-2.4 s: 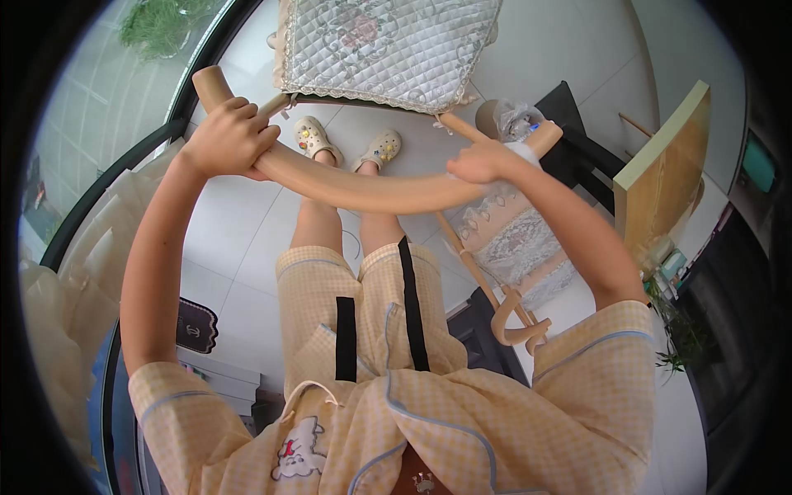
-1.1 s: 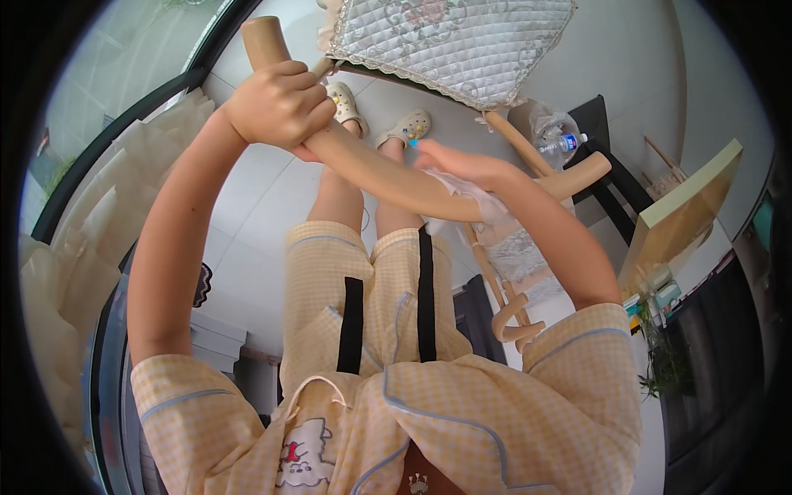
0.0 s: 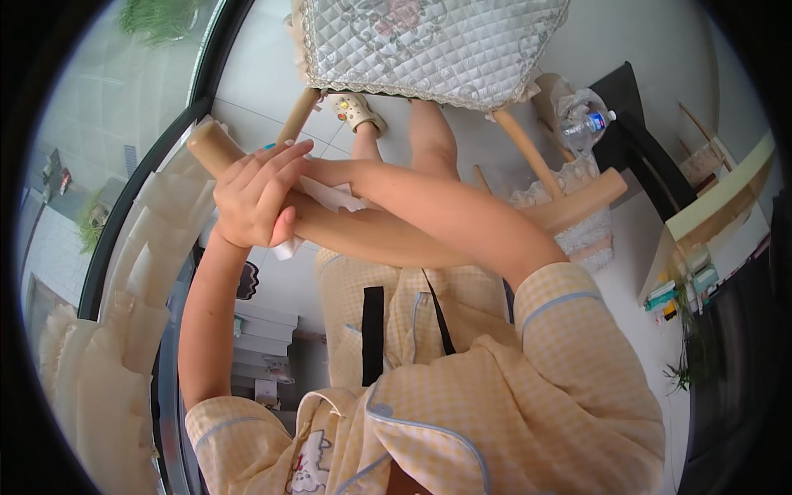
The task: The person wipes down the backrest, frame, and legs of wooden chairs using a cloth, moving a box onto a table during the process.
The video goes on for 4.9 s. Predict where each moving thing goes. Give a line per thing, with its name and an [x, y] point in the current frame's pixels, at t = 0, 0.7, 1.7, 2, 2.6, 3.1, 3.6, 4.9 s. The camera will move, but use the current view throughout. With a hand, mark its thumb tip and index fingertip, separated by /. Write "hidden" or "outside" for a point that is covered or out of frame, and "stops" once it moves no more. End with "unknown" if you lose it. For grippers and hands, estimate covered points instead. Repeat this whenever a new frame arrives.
white wiping cloth: [322, 200] [446, 242] [213, 178] [352, 203] [624, 156] [594, 144] [591, 182] [186, 151]
left hand: [295, 194]/[300, 157] [292, 196]/[296, 164] [276, 198]/[272, 152] [290, 198]/[283, 151] [290, 186]/[296, 156] [452, 228]/[445, 220] [426, 220]/[421, 217] [256, 172]/[234, 157]
right hand: [297, 183]/[301, 200] [400, 236]/[409, 218] [245, 188]/[253, 171] [378, 259]/[370, 217] [606, 168]/[634, 157] [602, 140]/[586, 147] [621, 176]/[610, 180] [408, 241]/[389, 209]

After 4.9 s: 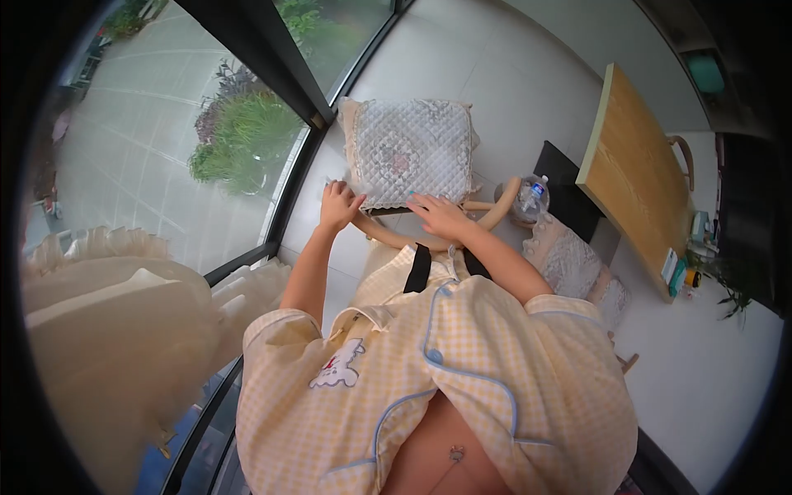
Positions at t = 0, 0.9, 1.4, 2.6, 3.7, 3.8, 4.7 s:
wooden chair with quilted cushion: [411, 173] [411, 173] [411, 173] [411, 173] [412, 169] [416, 167] [443, 249]
white wiping cloth: [332, 186] [337, 210] [349, 192] [401, 226] [340, 202] [339, 189] [389, 182]
left hand: [359, 196]/[350, 193] [336, 184]/[336, 196] [343, 184]/[344, 189] [411, 240]/[419, 226] [336, 183]/[334, 185] [334, 172]/[334, 176] [402, 167]/[397, 165]
right hand: [424, 226]/[411, 203] [407, 254]/[416, 239] [406, 257]/[412, 233] [430, 244]/[424, 241] [502, 174]/[501, 183] [507, 176]/[502, 186] [478, 342]/[469, 341]

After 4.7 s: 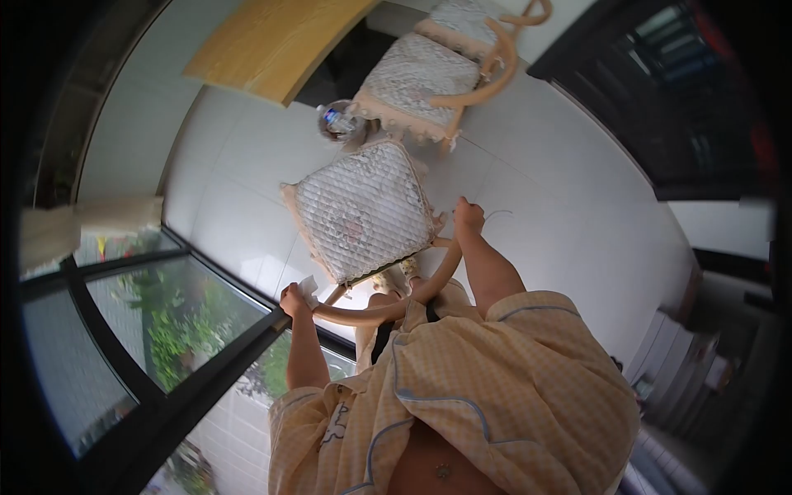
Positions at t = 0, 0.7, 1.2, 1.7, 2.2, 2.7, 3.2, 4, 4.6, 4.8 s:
wooden chair with quilted cushion: [369, 235] [458, 262] [514, 233] [524, 222] [498, 185] stops
white wiping cloth: [307, 291] [382, 258] [452, 219] [473, 204] [445, 202] [277, 186] [211, 163] [162, 114] [161, 75] [162, 56]
left hand: [294, 283]/[295, 283] [375, 243]/[373, 241] [449, 201]/[444, 199] [473, 184]/[464, 185] [438, 174]/[432, 192] [260, 183]/[269, 182] [195, 156]/[208, 156] [152, 116]/[158, 117] [158, 66]/[163, 69] [165, 45]/[164, 49]
right hand: [462, 202]/[462, 210] [547, 303]/[537, 304] [580, 287]/[571, 288] [584, 276]/[576, 278] [543, 217]/[547, 207] [291, 162]/[291, 167] [212, 145]/[211, 141] [168, 95]/[171, 101] [182, 61]/[181, 68] [198, 43]/[197, 49]

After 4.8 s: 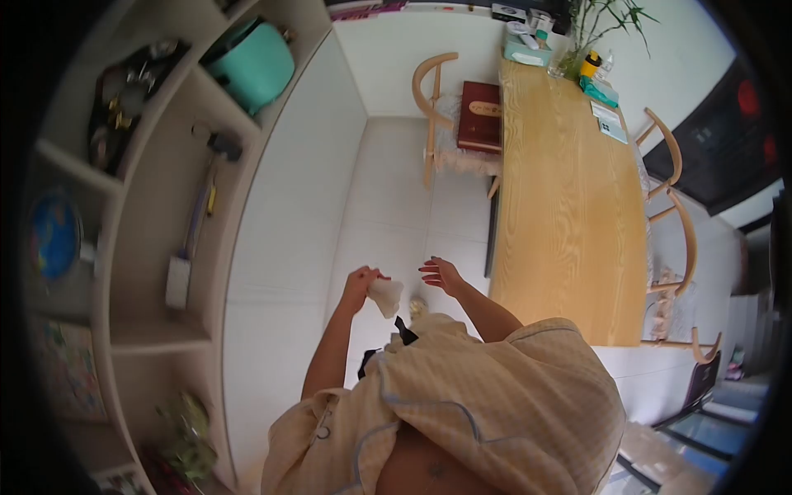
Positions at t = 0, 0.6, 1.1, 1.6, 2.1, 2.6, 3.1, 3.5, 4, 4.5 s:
white wiping cloth: [386, 295] [373, 191] [423, 121] [444, 133] [448, 137] [433, 92] [402, 60] [367, 53] [415, 62] [462, 75]
red gift box: [481, 116] [481, 116] [481, 116] [477, 116] [475, 116] [478, 90] [459, 72] [436, 62] [475, 57] [535, 85]
left hand: [376, 270]/[375, 278] [380, 164]/[380, 167] [434, 106]/[436, 105] [460, 120]/[453, 125] [464, 125]/[462, 136] [459, 78]/[453, 93] [434, 48]/[432, 63] [396, 41]/[398, 54] [435, 26]/[438, 39] [491, 61]/[490, 72]
right hand: [432, 258]/[424, 263] [459, 189]/[457, 195] [486, 156]/[486, 166] [489, 158]/[486, 164] [487, 148]/[483, 155] [477, 106]/[463, 116] [490, 116]/[476, 126] [447, 70]/[438, 81] [476, 65]/[474, 75] [533, 91]/[526, 99]

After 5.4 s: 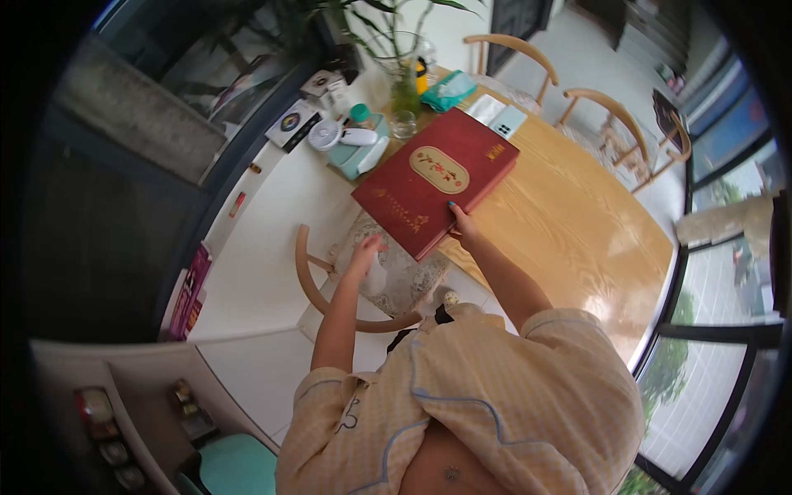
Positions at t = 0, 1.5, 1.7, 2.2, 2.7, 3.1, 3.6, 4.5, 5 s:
white wiping cloth: [375, 273] [400, 365] [393, 370] [376, 382] [361, 392] [357, 392] [404, 429] [481, 472] [542, 445]
wooden chair with quilted cushion: [377, 275] [403, 316] [419, 331] [409, 342] [405, 337] [410, 344] [458, 382] [537, 432] [597, 414]
left hand: [378, 237]/[381, 236] [409, 371]/[404, 370] [439, 383]/[434, 382] [398, 386]/[391, 383] [350, 375]/[337, 374] [344, 374]/[342, 374] [388, 415]/[388, 416] [471, 464]/[469, 463] [543, 432]/[539, 432]
right hand: [451, 201]/[451, 209] [456, 346]/[451, 342] [483, 348]/[474, 346] [477, 357]/[475, 351] [478, 332]/[487, 329] [481, 319]/[483, 324] [535, 352]/[532, 358] [604, 406]/[599, 410] [647, 408]/[642, 412]

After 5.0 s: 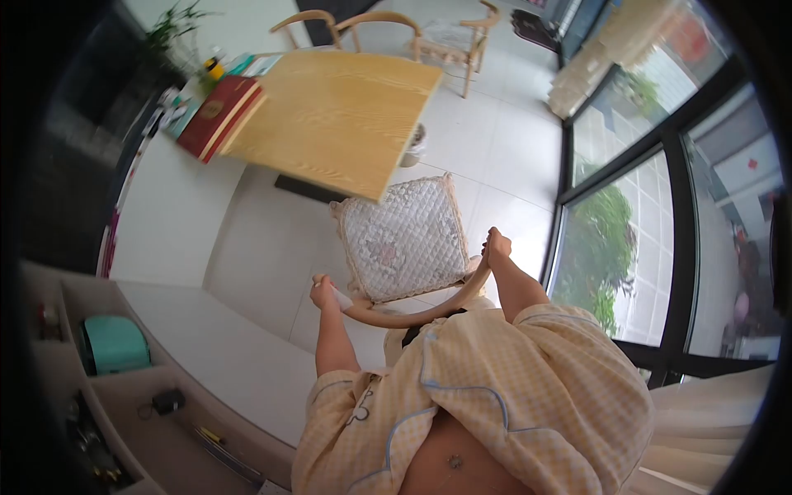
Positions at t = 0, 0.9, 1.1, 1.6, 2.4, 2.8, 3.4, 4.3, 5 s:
white wiping cloth: [340, 298] [483, 175] [474, 156] [458, 124] [524, 107] [528, 113] [502, 119] [477, 115] [458, 107]
wooden chair with quilted cushion: [402, 250] [542, 177] [531, 151] [503, 110] stops
left hand: [326, 276]/[327, 279] [483, 154]/[478, 158] [471, 131]/[467, 135] [452, 104]/[446, 108] [509, 86]/[513, 91] [521, 105]/[518, 108] [490, 113]/[486, 107] [482, 123]/[477, 113] [458, 108]/[452, 105]
right hand: [492, 231]/[488, 239] [601, 204]/[594, 208] [590, 177]/[584, 181] [558, 121]/[555, 125] [521, 98]/[515, 105] [531, 94]/[526, 96] [540, 134]/[533, 125] [529, 123]/[529, 124] [530, 127]/[531, 127]

